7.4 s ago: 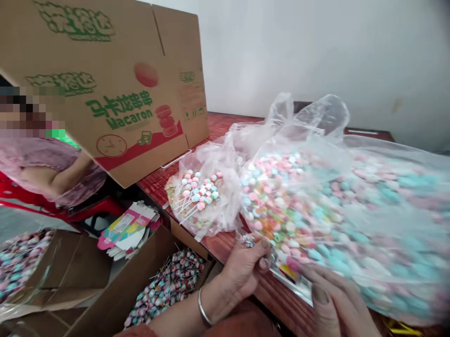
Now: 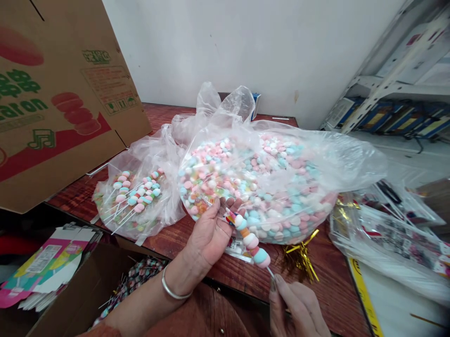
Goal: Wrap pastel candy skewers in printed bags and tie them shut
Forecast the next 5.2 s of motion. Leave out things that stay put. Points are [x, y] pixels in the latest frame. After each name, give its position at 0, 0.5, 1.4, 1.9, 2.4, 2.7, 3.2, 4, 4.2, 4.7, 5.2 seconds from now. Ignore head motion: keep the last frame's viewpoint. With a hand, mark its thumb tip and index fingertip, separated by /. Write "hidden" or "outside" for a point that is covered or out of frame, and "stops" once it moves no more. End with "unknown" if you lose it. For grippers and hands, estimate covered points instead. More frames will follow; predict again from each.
printed clear candy bag: [222, 210] [225, 210] [229, 208] [240, 207] [232, 213] [237, 210] [249, 219] [253, 229] [253, 228] [257, 227] [265, 238]
pastel candy skewer: [251, 242] [252, 242] [243, 243] [250, 239] [246, 239] [247, 235] [252, 231] [253, 229] [253, 228] [257, 225] [265, 239]
left hand: [219, 199]/[223, 198] [223, 197]/[227, 199] [230, 200]/[241, 211] [238, 207]/[248, 207] [236, 203]/[242, 207] [240, 205]/[240, 203] [254, 216]/[260, 219] [264, 229]/[269, 242] [270, 242]/[279, 247] [266, 238]/[263, 236] [273, 263]/[275, 264]
right hand: [274, 287]/[275, 275] [273, 286]/[271, 277] [262, 276]/[251, 291] [267, 269]/[257, 283] [260, 277]/[255, 270] [263, 265]/[255, 282] [259, 261]/[252, 276] [261, 263]/[251, 257] [262, 259]/[252, 265] [262, 261]/[252, 258] [266, 259]/[261, 274]

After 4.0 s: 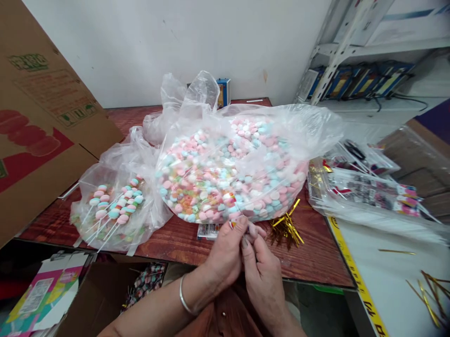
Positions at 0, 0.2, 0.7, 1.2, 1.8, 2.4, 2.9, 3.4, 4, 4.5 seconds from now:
printed clear candy bag: [234, 213] [235, 212] [238, 210] [246, 218] [245, 222] [232, 206] [243, 208] [270, 217] [264, 206] [262, 208]
pastel candy skewer: [234, 213] [235, 212] [237, 208] [246, 219] [245, 223] [232, 207] [243, 209] [270, 217] [264, 207] [262, 209]
gold twist tie: hidden hidden hidden hidden hidden [279, 222] [284, 224] [256, 220] [253, 222] [252, 222]
left hand: [242, 210]/[250, 221] [250, 221]/[260, 223] [245, 218]/[245, 217] [254, 239]/[259, 239] [258, 245]/[260, 243] [239, 224]/[237, 222] [237, 218]/[240, 226] [247, 223]/[252, 225] [260, 218]/[258, 223] [250, 225]/[259, 221]
right hand: [246, 242]/[238, 239] [247, 238]/[240, 246] [247, 240]/[239, 240] [248, 237]/[247, 252] [255, 244]/[246, 249] [273, 225]/[276, 227] [286, 230]/[280, 232] [257, 228]/[254, 236] [258, 225]/[258, 225] [258, 230]/[253, 233]

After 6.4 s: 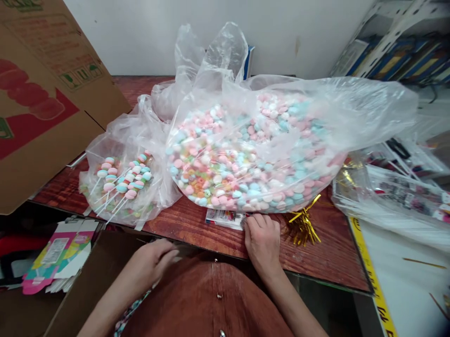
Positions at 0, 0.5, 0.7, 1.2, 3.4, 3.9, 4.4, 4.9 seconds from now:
printed clear candy bag: [225, 218] [244, 215] [244, 217] [239, 219] [152, 198] [222, 189] [231, 189] [241, 190]
pastel candy skewer: hidden hidden hidden hidden [205, 193] [275, 221] [284, 224] [283, 222]
right hand: [248, 221]/[245, 228] [263, 227]/[272, 214] [261, 225]/[257, 232] [263, 228]/[265, 252] [219, 218]/[213, 209] [310, 262]/[296, 237] [328, 274]/[327, 244] [317, 273]/[299, 252]

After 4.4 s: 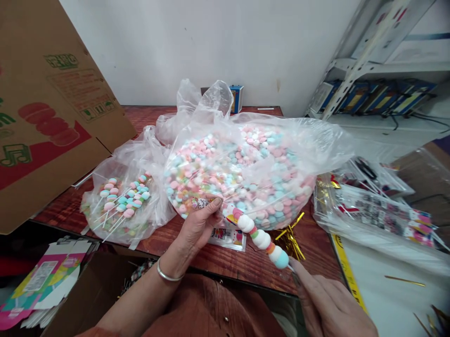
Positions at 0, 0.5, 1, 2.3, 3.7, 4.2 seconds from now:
printed clear candy bag: [217, 208] [225, 209] [230, 204] [234, 202] [238, 201] [243, 196]
pastel candy skewer: [262, 240] [264, 238] [262, 243] [246, 228] [245, 223] [251, 217]
left hand: [221, 200]/[217, 200] [226, 202]/[221, 199] [232, 198]/[229, 197] [243, 190]/[243, 193] [242, 191]/[245, 201] [245, 193]/[249, 193]
right hand: [299, 286]/[293, 255] [291, 286]/[277, 266] [288, 290]/[272, 275] [259, 263]/[256, 267] [256, 254]/[253, 267] [259, 244]/[251, 256]

